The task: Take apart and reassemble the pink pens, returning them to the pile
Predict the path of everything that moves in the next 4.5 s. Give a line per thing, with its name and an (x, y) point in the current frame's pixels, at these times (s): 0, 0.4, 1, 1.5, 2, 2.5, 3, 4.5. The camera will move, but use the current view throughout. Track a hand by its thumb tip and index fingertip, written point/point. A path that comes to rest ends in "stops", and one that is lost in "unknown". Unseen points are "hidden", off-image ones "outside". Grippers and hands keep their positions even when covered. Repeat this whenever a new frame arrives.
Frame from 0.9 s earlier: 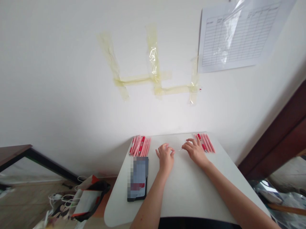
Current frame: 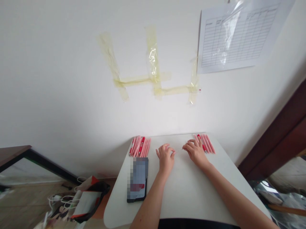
pink pen front barrel: hidden hidden (167, 148) (167, 149) (167, 148) (175, 149) stops
left hand: (173, 153)/(175, 152) (174, 154)/(175, 153) (174, 153)/(176, 152) (171, 151)/(169, 147) (165, 151)/(164, 151) (172, 152)/(172, 150) stops

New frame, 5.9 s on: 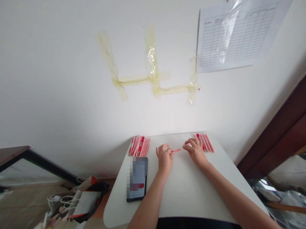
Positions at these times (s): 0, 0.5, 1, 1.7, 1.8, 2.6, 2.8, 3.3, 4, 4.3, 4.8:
pink pen front barrel: (175, 151) (176, 149) (176, 149) (176, 149) (176, 149) (176, 149) (175, 148) (168, 148) stops
thin white pen refill: (182, 149) (184, 147) (183, 147) (183, 147) (182, 148) (182, 146) (182, 145) (171, 142) stops
left hand: (172, 153)/(174, 153) (173, 152)/(174, 151) (171, 152)/(173, 152) (172, 151)/(174, 150) (172, 151)/(174, 150) (173, 152)/(174, 151) (172, 151)/(173, 151) (166, 150)/(167, 151) (168, 150)/(167, 153) (169, 149)/(167, 152) (168, 148)/(168, 150)
right hand: (186, 147)/(183, 148) (188, 145)/(184, 146) (190, 145)/(186, 146) (186, 147)/(183, 147) (185, 147)/(182, 148) (185, 146)/(183, 146) (188, 145)/(184, 141) (191, 144)/(189, 140) (190, 144)/(189, 143) (187, 145)/(187, 146) (186, 146)/(185, 147)

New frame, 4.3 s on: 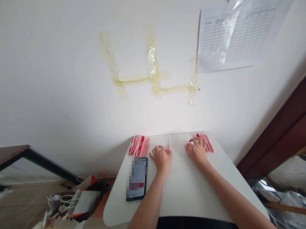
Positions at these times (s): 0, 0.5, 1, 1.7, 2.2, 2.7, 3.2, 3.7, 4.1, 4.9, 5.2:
small pale pen clicker insert: (185, 146) (184, 146) (183, 146) (181, 149) (178, 150) (178, 149) (178, 149) (180, 150) stops
left hand: (169, 149)/(167, 151) (168, 148)/(168, 150) (170, 149)/(170, 149) (172, 152)/(173, 150) (176, 153)/(175, 152) (176, 150)/(176, 152) (177, 151)/(177, 150) stops
right hand: (187, 145)/(187, 146) (186, 146)/(185, 147) (185, 146)/(183, 147) (184, 148)/(180, 148) (189, 145)/(185, 144) (189, 147)/(184, 146) (189, 148)/(184, 148) (186, 147)/(183, 149) (184, 148)/(181, 148) (182, 149)/(180, 148) (182, 148)/(183, 150)

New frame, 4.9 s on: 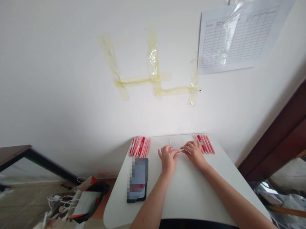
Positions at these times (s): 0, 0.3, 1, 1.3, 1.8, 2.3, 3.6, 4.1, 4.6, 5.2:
thin white pen refill: (170, 142) (170, 142) (170, 142) (170, 142) (170, 142) (170, 142) (170, 142) (170, 142) (174, 143) (180, 145)
pink pen rear barrel with red end: hidden hidden hidden (192, 151) (189, 152) (184, 148) (183, 147) (187, 144) stops
left hand: (177, 154)/(179, 153) (177, 153)/(179, 152) (178, 153)/(179, 153) (176, 153)/(177, 153) (175, 153)/(176, 152) (175, 152)/(176, 152) (175, 152)/(173, 145) (171, 153)/(169, 149) (167, 152)/(168, 152) (167, 151)/(169, 149)
right hand: (183, 150)/(181, 149) (183, 150)/(184, 151) (183, 151)/(182, 151) (197, 147)/(187, 143) (193, 148)/(188, 150) (190, 147)/(185, 147) (185, 149)/(181, 147) (187, 146)/(185, 144) (189, 146)/(187, 143) (192, 145)/(189, 143)

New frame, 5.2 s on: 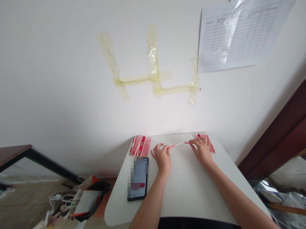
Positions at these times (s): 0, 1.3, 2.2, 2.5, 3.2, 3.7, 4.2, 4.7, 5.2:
pink pen rear barrel with red end: (189, 142) (183, 148) stops
right hand: (192, 144)/(190, 142) (186, 147)/(183, 146) (186, 148)/(185, 147) (186, 147)/(184, 145) (185, 148)/(185, 145) stops

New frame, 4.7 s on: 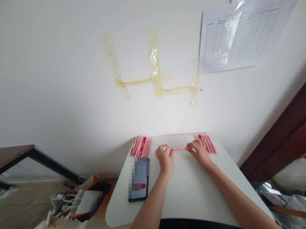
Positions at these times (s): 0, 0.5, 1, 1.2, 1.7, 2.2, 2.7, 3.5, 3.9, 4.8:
pink pen front barrel: (176, 149) (177, 150) (176, 150) (176, 150) (178, 150) (194, 151) (194, 152) (193, 151) (193, 151) (196, 146)
pink pen rear barrel with red end: (185, 149) (185, 148) (185, 149) (185, 149) (186, 147) (200, 145) (200, 147) (200, 147) (199, 147) (204, 137)
right hand: (187, 148)/(187, 148) (187, 148)/(187, 146) (187, 149)/(187, 149) (187, 148)/(188, 150) (188, 146)/(188, 145) (206, 136)/(205, 139) (206, 138)/(207, 144) (207, 138)/(207, 144) (207, 138)/(207, 143) (203, 136)/(203, 133)

